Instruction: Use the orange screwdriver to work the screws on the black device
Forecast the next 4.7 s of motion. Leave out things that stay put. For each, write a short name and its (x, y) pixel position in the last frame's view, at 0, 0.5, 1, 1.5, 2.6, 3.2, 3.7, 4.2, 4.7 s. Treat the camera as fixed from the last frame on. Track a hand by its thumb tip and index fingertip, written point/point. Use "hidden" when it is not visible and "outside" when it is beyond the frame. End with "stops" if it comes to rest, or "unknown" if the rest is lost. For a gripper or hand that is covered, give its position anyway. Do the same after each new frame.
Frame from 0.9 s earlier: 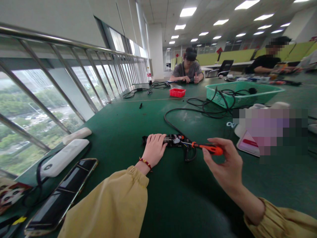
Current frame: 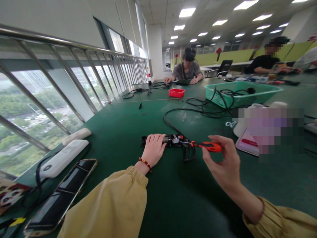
right hand: (204, 149)/(208, 141) (204, 148)/(209, 141) (204, 149)/(206, 141) (204, 145)/(204, 144) (204, 146)/(212, 135) (203, 146)/(211, 133) (202, 145)/(204, 141) (201, 148)/(210, 133) (202, 146)/(206, 139)

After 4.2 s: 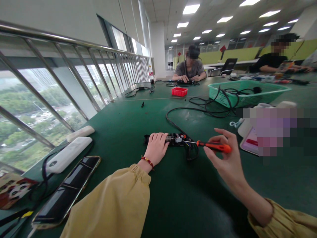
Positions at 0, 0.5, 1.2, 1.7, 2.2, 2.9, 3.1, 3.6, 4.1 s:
orange and black screwdriver: (209, 145) (209, 146) (208, 143) (209, 147) (210, 147) (211, 152) (210, 152) (208, 147) (209, 152)
right hand: (205, 147)/(215, 133) (206, 145)/(211, 138) (204, 147)/(215, 132) (208, 144)/(209, 141) (208, 146)/(208, 147) (210, 151)/(208, 152) (208, 151)/(206, 152) (207, 151)/(215, 137) (203, 150)/(205, 146)

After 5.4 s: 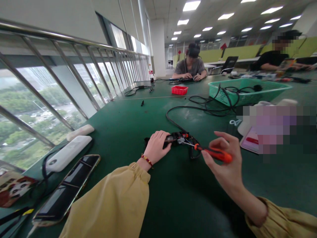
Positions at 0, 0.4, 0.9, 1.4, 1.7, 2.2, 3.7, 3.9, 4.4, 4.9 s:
orange and black screwdriver: (208, 151) (207, 153) (206, 153) (183, 179) (184, 178) (185, 177) (193, 153) (194, 153) (193, 161) (190, 163)
black corded device: (169, 138) (169, 138) (169, 138) (157, 139) (124, 138) (101, 137) (168, 135) (168, 135) (163, 136) (164, 137)
left hand: (170, 143)/(170, 137) (170, 144)/(170, 137) (170, 143)/(170, 137) (158, 142)/(156, 134) (125, 140)/(120, 134) (100, 140)/(98, 135) (115, 145)/(123, 139) (126, 152)/(131, 152) (169, 149)/(172, 149) (167, 138)/(172, 134)
right hand: (202, 152)/(212, 137) (202, 152)/(208, 140) (202, 153)/(202, 151) (183, 186)/(178, 184) (186, 186)/(178, 183) (187, 189)/(176, 182) (192, 161)/(190, 153) (190, 160)/(189, 154) (186, 164)/(190, 163) (182, 171)/(187, 166)

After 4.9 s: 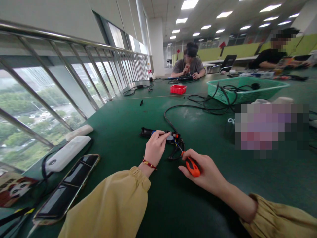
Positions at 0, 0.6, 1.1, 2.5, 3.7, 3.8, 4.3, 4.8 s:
orange and black screwdriver: (188, 161) (188, 161) (188, 162) (187, 160) (195, 155) (195, 154) (194, 154) (195, 157)
left hand: (165, 137)/(170, 133) (167, 137)/(169, 136) (163, 143)/(166, 137) (172, 138)/(174, 137) (160, 142)/(159, 136) stops
right hand: (180, 169)/(185, 164) (180, 170)/(184, 164) (181, 170)/(184, 164) (182, 167)/(183, 163) (195, 160)/(192, 155) (194, 160)/(191, 155) (194, 157)/(189, 155) (194, 158)/(196, 153)

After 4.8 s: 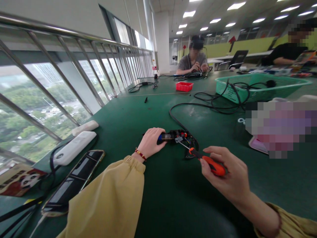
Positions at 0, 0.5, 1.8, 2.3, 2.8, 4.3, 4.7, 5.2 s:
orange and black screwdriver: (204, 159) (201, 156) (199, 155) (200, 156) (199, 156) (199, 157) (200, 155) (198, 162)
right hand: (203, 159)/(206, 154) (201, 163)/(201, 157) (201, 161)/(205, 149) (200, 159)/(206, 148) (200, 160)/(204, 151) (201, 162)/(201, 151) (200, 163)/(198, 151) (192, 167)/(191, 158)

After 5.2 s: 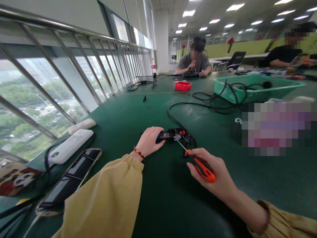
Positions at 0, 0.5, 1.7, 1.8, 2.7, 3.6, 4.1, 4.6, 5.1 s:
orange and black screwdriver: (196, 161) (205, 159) (220, 151) (219, 145) (215, 153) (211, 152) (206, 156) (206, 159) (212, 160)
black corded device: (166, 136) (170, 137) (173, 141) (173, 141) (171, 139) (167, 137) stops
left hand: (164, 140)/(164, 134) (169, 142)/(167, 136) (171, 146)/(170, 139) (171, 146)/(169, 139) (169, 145)/(168, 138) (167, 142)/(166, 136) stops
right hand: (190, 166)/(189, 157) (195, 157)/(195, 154) (207, 143)/(212, 140) (207, 145)/(219, 135) (204, 147)/(214, 139) (208, 149)/(208, 151) (203, 154)/(206, 162) (201, 161)/(206, 170) (204, 165)/(210, 172)

